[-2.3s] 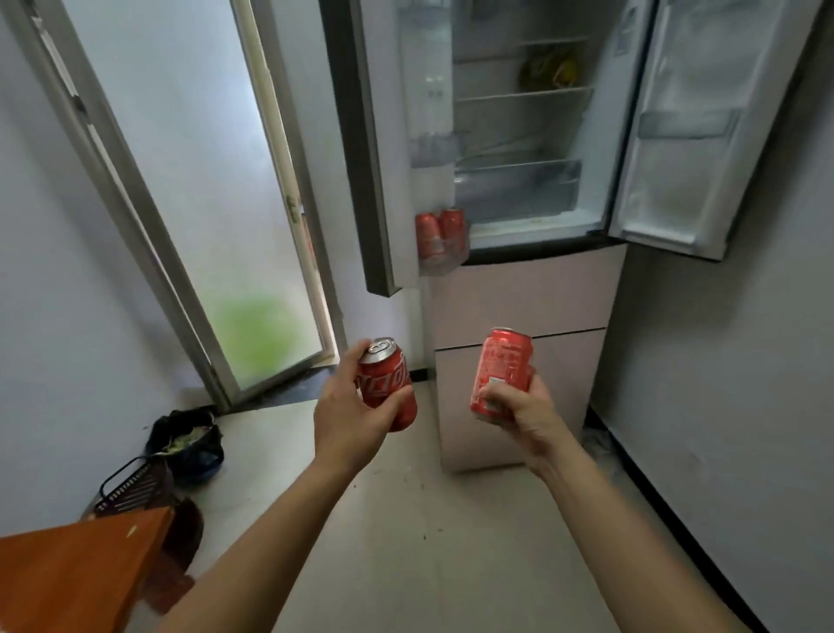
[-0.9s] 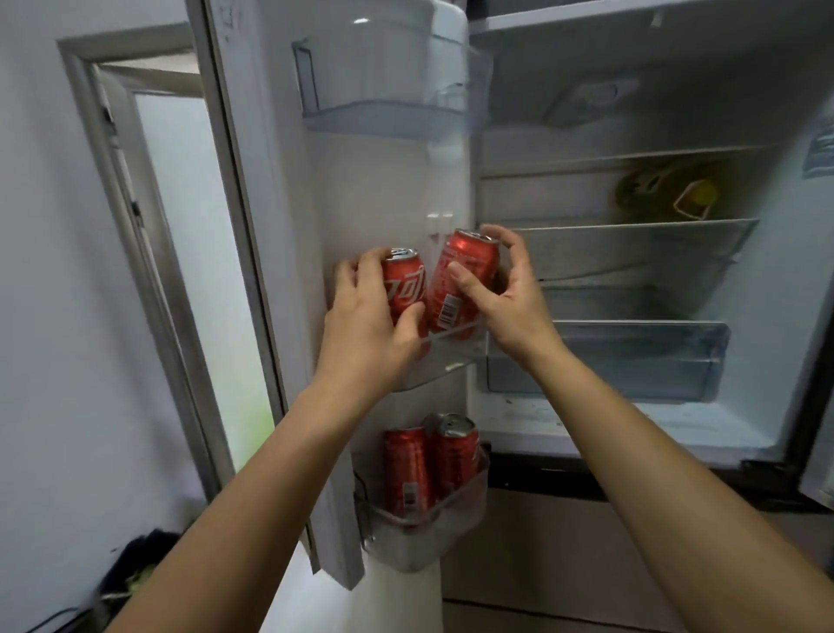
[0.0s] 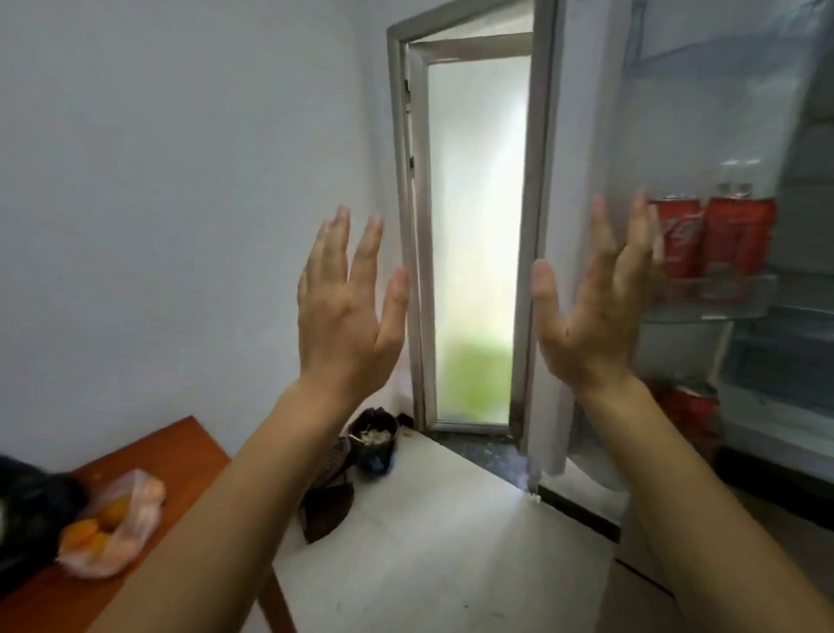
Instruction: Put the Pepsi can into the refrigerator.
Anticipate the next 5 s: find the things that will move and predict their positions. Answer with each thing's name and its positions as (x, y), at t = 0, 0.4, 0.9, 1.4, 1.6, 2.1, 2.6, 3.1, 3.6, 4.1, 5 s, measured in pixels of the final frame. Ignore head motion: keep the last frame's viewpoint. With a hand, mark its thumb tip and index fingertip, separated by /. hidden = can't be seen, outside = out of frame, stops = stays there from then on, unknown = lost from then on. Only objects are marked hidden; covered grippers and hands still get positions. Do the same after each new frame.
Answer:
blue Pepsi can: hidden hidden hidden hidden outside outside outside outside outside (10, 587) outside
left hand: (397, 268)/(374, 215) outside outside outside outside outside outside outside outside outside/(3, 466) (652, 279)/(646, 199)
right hand: (544, 254)/(602, 200) (88, 408)/(124, 348) outside outside outside outside outside outside outside outside/(68, 545) outside

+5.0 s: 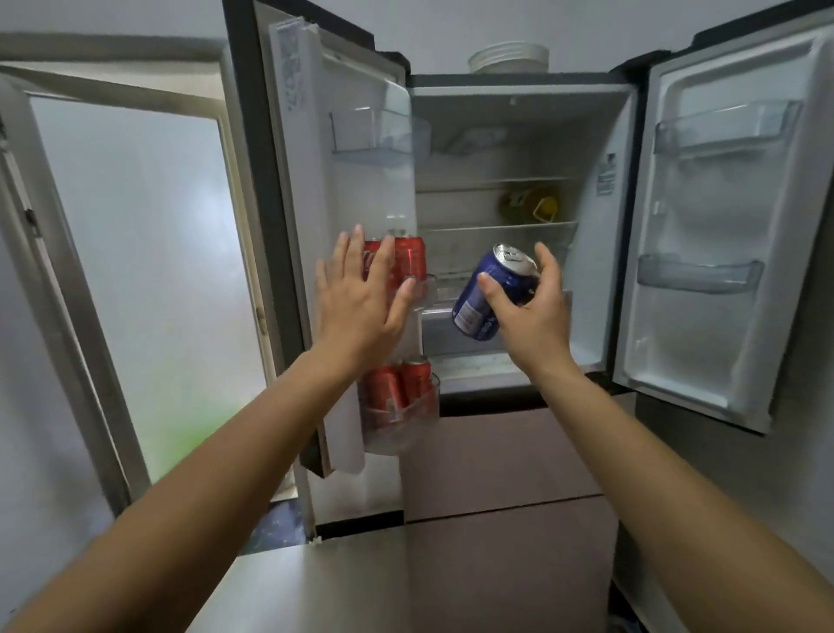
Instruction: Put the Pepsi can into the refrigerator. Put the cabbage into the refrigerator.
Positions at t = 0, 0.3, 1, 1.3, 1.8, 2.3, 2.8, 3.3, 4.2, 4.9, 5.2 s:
blue Pepsi can: (494, 292) (474, 131) (379, 115) (377, 130) stops
left hand: (408, 281)/(386, 236) (382, 160)/(346, 97) (325, 177)/(314, 106) (324, 177)/(310, 107) (333, 207)/(310, 159) (301, 392)/(266, 363) unknown
right hand: (483, 275)/(531, 243) (459, 125)/(501, 100) (366, 120)/(347, 79) (364, 134)/(341, 117) (394, 156)/(393, 120) (370, 314)/(394, 275) outside unknown

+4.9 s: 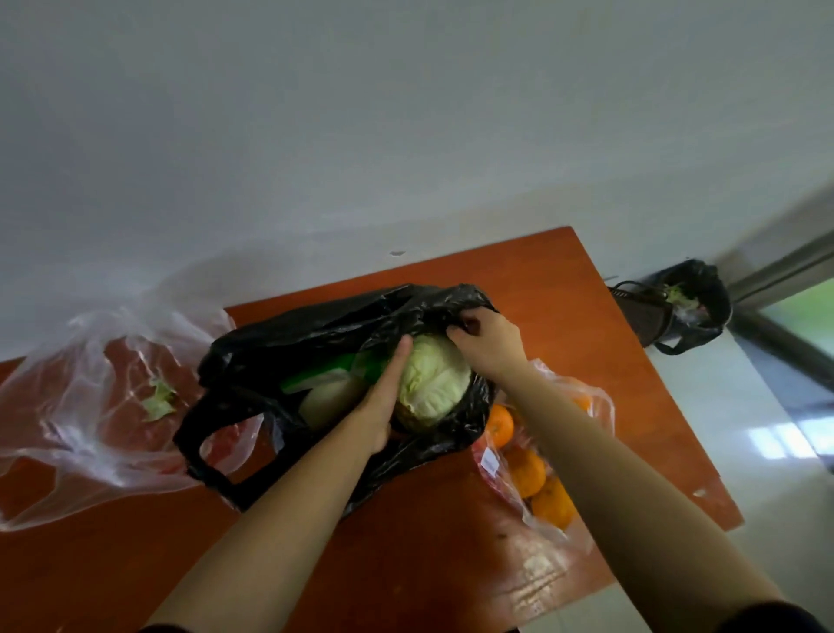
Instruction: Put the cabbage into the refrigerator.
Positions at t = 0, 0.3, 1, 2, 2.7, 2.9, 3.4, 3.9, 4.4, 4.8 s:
green cabbage: (431, 380) (437, 403) (440, 426) outside hidden hidden hidden hidden hidden hidden
black plastic bag: (339, 389) (357, 394) stops
left hand: (414, 334)/(419, 361) (435, 387)/(408, 380) (453, 431)/(396, 389) unknown
right hand: (455, 324)/(455, 320) (508, 369)/(493, 360) (472, 374)/(486, 354) unknown

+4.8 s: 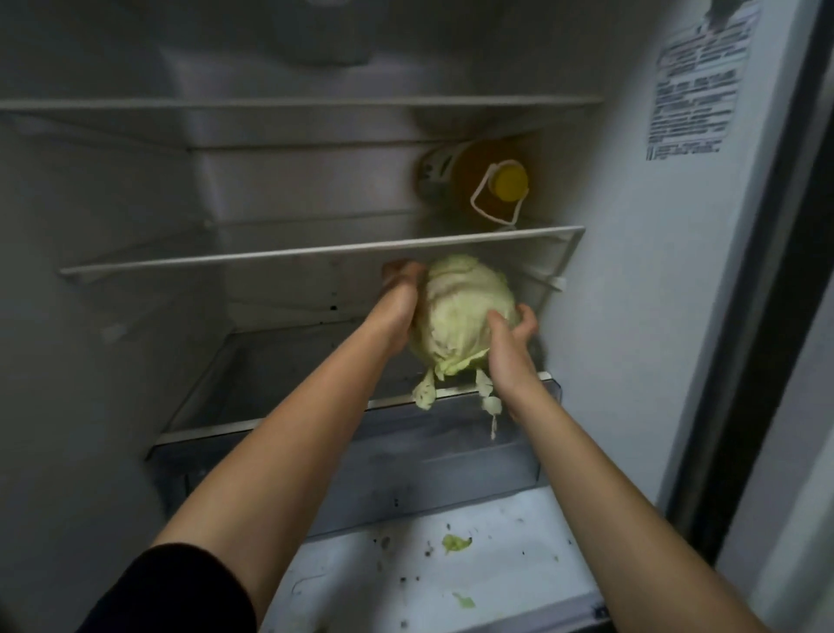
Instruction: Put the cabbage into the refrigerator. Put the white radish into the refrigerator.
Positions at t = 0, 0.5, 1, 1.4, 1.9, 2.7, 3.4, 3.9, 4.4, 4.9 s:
green cabbage: (461, 315) (445, 296) (456, 289) (445, 294) stops
left hand: (422, 262)/(431, 271) (448, 283)/(404, 270) (443, 261)/(430, 261) (422, 275)/(407, 269) (354, 417)/(321, 384) unknown
right hand: (490, 308)/(517, 304) (489, 325)/(489, 316) (474, 340)/(471, 344) (486, 331)/(487, 327) (440, 386)/(455, 361) unknown

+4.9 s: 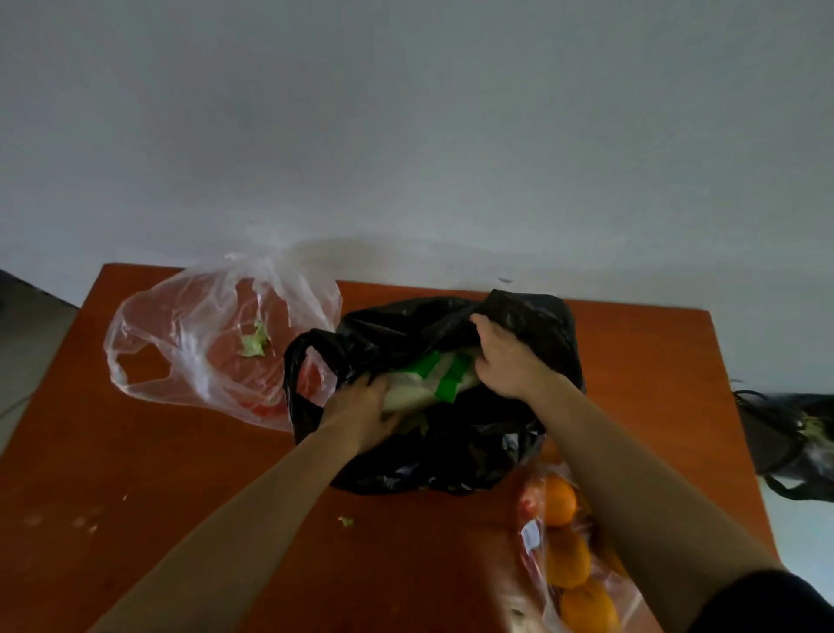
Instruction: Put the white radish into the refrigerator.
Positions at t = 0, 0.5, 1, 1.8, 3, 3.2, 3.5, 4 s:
long white radish: (420, 388) (422, 386) (442, 365) outside hidden hidden hidden hidden
left hand: (401, 414)/(389, 378) (389, 416)/(385, 369) (450, 378)/(430, 330) unknown
right hand: (476, 358)/(469, 317) (462, 394)/(456, 336) (458, 401)/(481, 326) outside unknown

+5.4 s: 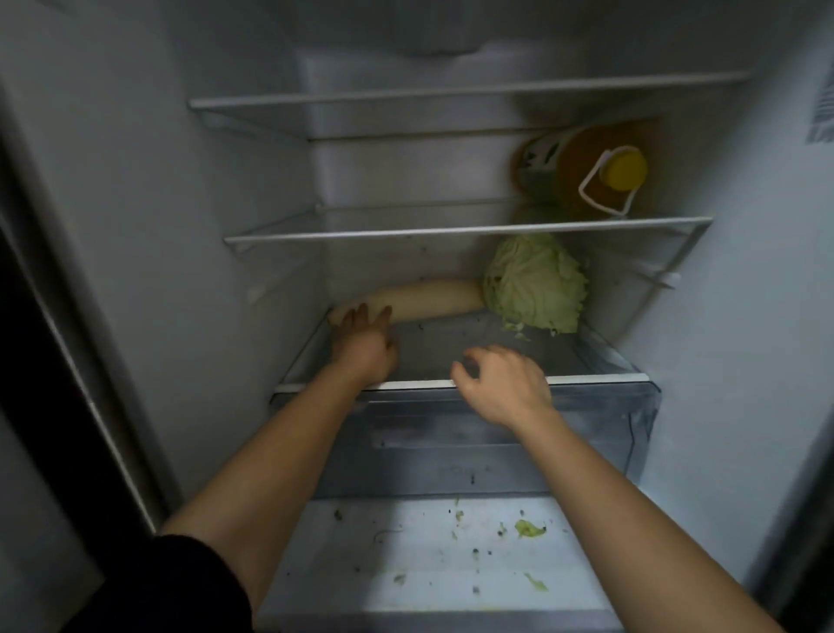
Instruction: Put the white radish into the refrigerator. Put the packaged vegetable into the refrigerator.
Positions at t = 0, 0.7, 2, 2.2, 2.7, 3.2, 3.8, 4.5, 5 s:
long white radish: (410, 301) (426, 334) hidden hidden hidden hidden hidden hidden hidden
left hand: (392, 341)/(384, 306) (366, 572)/(336, 493) unknown
right hand: (457, 363)/(471, 361) (479, 495)/(500, 421) unknown

